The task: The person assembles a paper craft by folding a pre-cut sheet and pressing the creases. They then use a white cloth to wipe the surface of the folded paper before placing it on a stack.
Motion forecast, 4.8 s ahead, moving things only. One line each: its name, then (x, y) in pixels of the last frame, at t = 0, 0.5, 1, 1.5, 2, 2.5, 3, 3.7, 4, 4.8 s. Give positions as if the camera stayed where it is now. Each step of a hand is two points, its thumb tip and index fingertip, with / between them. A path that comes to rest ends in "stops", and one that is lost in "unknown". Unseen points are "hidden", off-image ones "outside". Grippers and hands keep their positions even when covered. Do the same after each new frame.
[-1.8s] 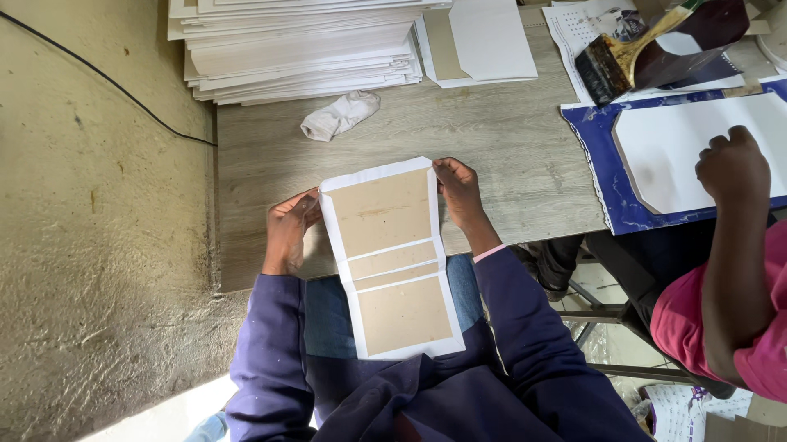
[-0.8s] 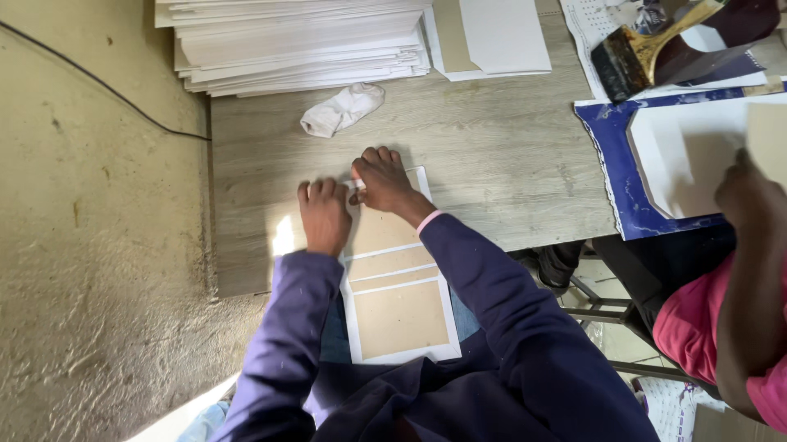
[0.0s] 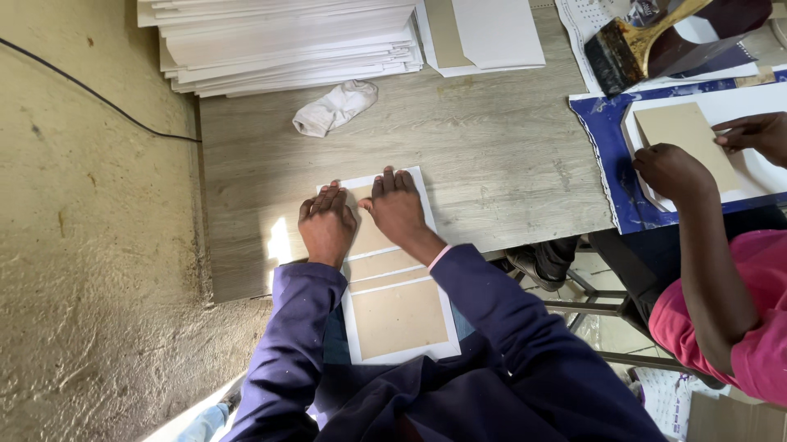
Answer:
white paper cover with cardboard panels: (390, 262) (390, 262) (388, 261) (388, 263) (418, 264) (437, 266) (372, 166) (376, 198) stops
crumpled white cloth: (334, 108) (334, 108) (413, 153) (420, 155) (484, 151) (482, 153) (492, 166) (407, 154) (429, 177) (409, 195)
left hand: (340, 203)/(346, 191) (346, 202)/(346, 178) (342, 205)/(346, 191) (340, 217)/(340, 214) (351, 285)/(362, 277) (417, 250)/(404, 229) (414, 243)/(411, 175) (387, 209)/(347, 178) (373, 197)/(344, 174) (367, 199)/(345, 176)
right hand: (357, 201)/(379, 178) (355, 151)/(368, 155) (403, 179)/(407, 171) (415, 176)/(420, 169) (466, 172)/(471, 165) (467, 174)/(471, 167) (482, 165)/(484, 161) (390, 160)/(391, 158) (399, 206)/(400, 205) (410, 210)/(403, 202)

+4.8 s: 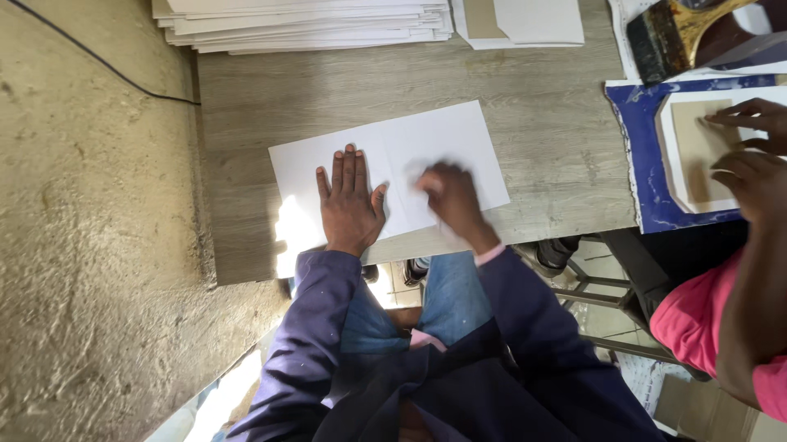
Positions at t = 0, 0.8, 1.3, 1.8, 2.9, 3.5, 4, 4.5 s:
crumpled white cloth: (424, 178) (404, 185) (363, 119) (373, 178) (480, 170) (424, 183) (366, 153) (351, 146)
left hand: (385, 183)/(360, 154) (349, 175)/(331, 151) (350, 185)/(342, 157) (349, 185)/(340, 155) (346, 184)/(334, 159) (323, 190)/(331, 167) (319, 191)/(331, 169) (339, 188)/(330, 166)
right hand: (425, 195)/(419, 187) (398, 201)/(399, 204) (370, 130)/(367, 128) (376, 186)/(371, 184) (483, 160)/(485, 159) (424, 189)/(423, 190) (367, 166)/(368, 170) (358, 156)/(361, 159)

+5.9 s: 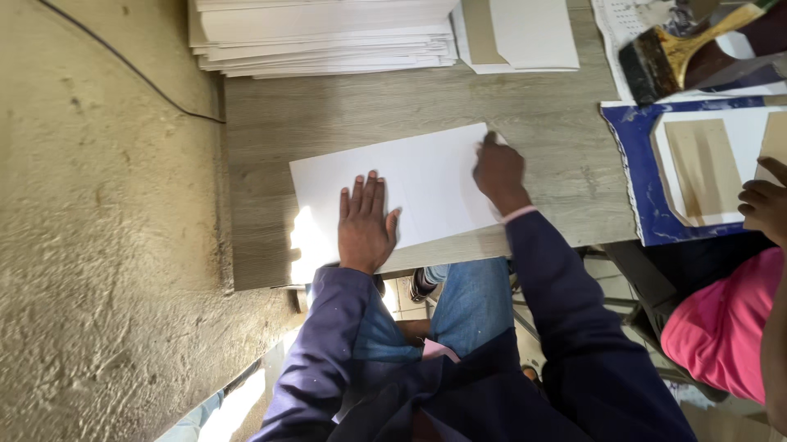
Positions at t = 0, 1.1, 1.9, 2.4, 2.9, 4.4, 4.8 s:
white paper cover with cardboard panels: (400, 193) (408, 200) (428, 227) (688, 52) outside outside outside
crumpled white cloth: (492, 140) (396, 226) (268, 248) (287, 233) (285, 233) (388, 98) (388, 98)
white paper cover with cardboard panels: (516, 36) (516, 36) (516, 36) (516, 36) (516, 36) (534, 103) (491, 285)
left hand: (400, 209)/(382, 180) (348, 212)/(340, 193) (282, 252)/(256, 241) (288, 228)/(284, 236) (285, 225)/(284, 229) (433, 257)/(440, 249) (426, 291)/(424, 274)
right hand: (481, 155)/(492, 139) (364, 275)/(359, 266) (421, 296)/(404, 274) outside outside (559, 129)/(563, 136) (545, 299)/(532, 280)

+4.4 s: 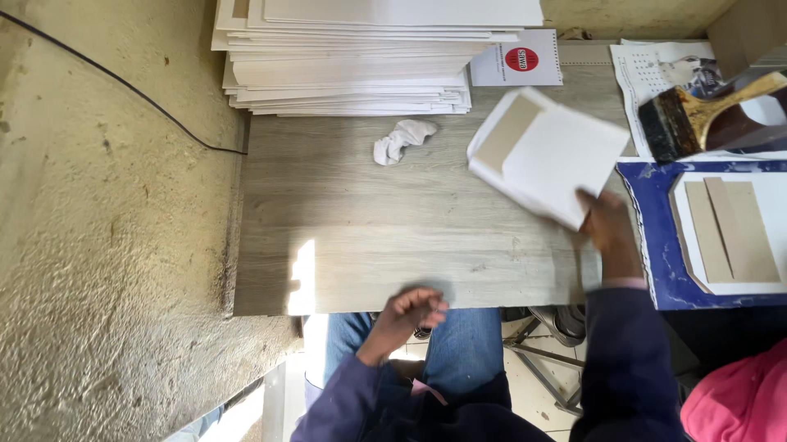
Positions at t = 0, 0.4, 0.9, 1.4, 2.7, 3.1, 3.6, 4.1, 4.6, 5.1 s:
white paper cover with cardboard panels: (547, 156) (486, 334) (422, 313) (398, 303) (387, 269) stops
left hand: (432, 301)/(440, 294) (423, 333)/(425, 315) (380, 325)/(373, 302) (322, 294)/(314, 273) (340, 220)/(334, 208) (378, 240)/(381, 228) (374, 240)/(382, 226) (362, 247)/(368, 221) (338, 239)/(339, 227) (335, 240)/(322, 215)
right hand: (571, 183)/(576, 189) (543, 358)/(533, 335) (468, 309)/(454, 293) (550, 263)/(481, 253) (396, 237)/(412, 206) (390, 235)/(398, 216) (385, 238)/(393, 216) (385, 237)/(407, 224) (401, 240)/(425, 220) (426, 236)/(452, 227)

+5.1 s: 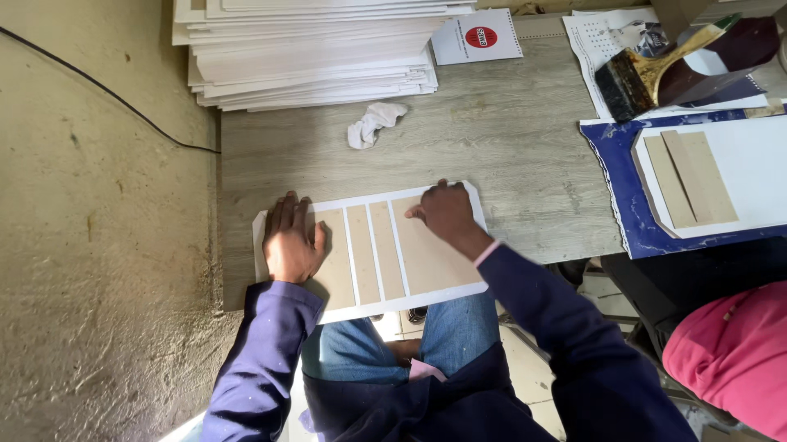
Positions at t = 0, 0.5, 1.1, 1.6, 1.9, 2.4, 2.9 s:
crumpled white cloth: (374, 124) (383, 201) (368, 182) (288, 209) (333, 158) (360, 153) hidden
white paper cover with cardboard panels: (373, 252) (375, 253) (374, 254) (377, 258) (374, 257) (378, 293) (402, 260)
left hand: (320, 223)/(305, 201) (311, 225)/(309, 208) (312, 228)/(305, 204) (331, 234)/(328, 238) (392, 334)/(373, 361) (306, 302)/(285, 300) (373, 317)/(333, 276)
right hand: (408, 214)/(433, 204) (386, 207)/(391, 194) (369, 187)/(374, 177) (282, 214)/(286, 200) (330, 182)/(348, 138) (375, 221)/(380, 207) (346, 216)/(344, 204)

